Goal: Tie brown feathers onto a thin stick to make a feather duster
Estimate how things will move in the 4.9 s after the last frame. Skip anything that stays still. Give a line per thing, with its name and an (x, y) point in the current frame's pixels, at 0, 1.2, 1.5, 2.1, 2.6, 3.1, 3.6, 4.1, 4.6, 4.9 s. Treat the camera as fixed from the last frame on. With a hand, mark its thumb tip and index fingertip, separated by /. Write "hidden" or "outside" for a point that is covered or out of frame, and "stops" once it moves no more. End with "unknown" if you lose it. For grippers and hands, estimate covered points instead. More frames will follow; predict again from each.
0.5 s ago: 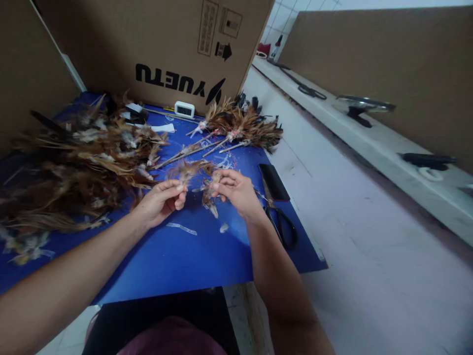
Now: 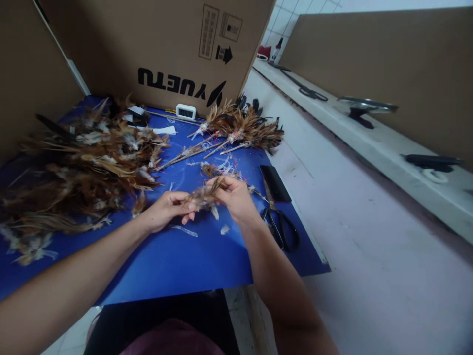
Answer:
small bunch of brown feathers: (201, 198) (206, 201) (207, 200) (206, 200) (206, 199) (201, 194) (189, 178) (190, 180) (204, 194) (204, 194)
ragged tuft of brown and grey feathers: (214, 197) hidden hidden hidden hidden (216, 195) (212, 193) (211, 190) (219, 187) hidden
left hand: (197, 207)/(195, 211) (199, 207)/(194, 217) (199, 206)/(196, 213) (198, 207)/(195, 214) (199, 209)/(196, 215) (196, 204)/(192, 208) (187, 190)/(184, 194) (190, 193)/(188, 197) (194, 202)/(193, 208) (194, 203)/(194, 208)
right hand: (207, 188)/(210, 187) (197, 209)/(204, 200) (203, 206)/(204, 200) (201, 205)/(206, 202) (206, 201)/(206, 198) (217, 187)/(216, 190) (217, 211)/(217, 215) (214, 195)/(217, 181) (205, 192)/(210, 189) (206, 197)/(206, 195)

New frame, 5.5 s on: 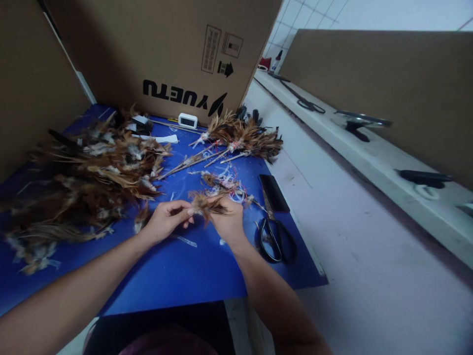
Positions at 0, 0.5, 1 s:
small bunch of brown feathers: (203, 206) (201, 204) (180, 178)
left hand: (196, 212)/(195, 217) (193, 211)/(193, 216) (178, 194)/(177, 194)
right hand: (202, 207)/(202, 205) (205, 208)/(204, 205) (223, 193)/(217, 190)

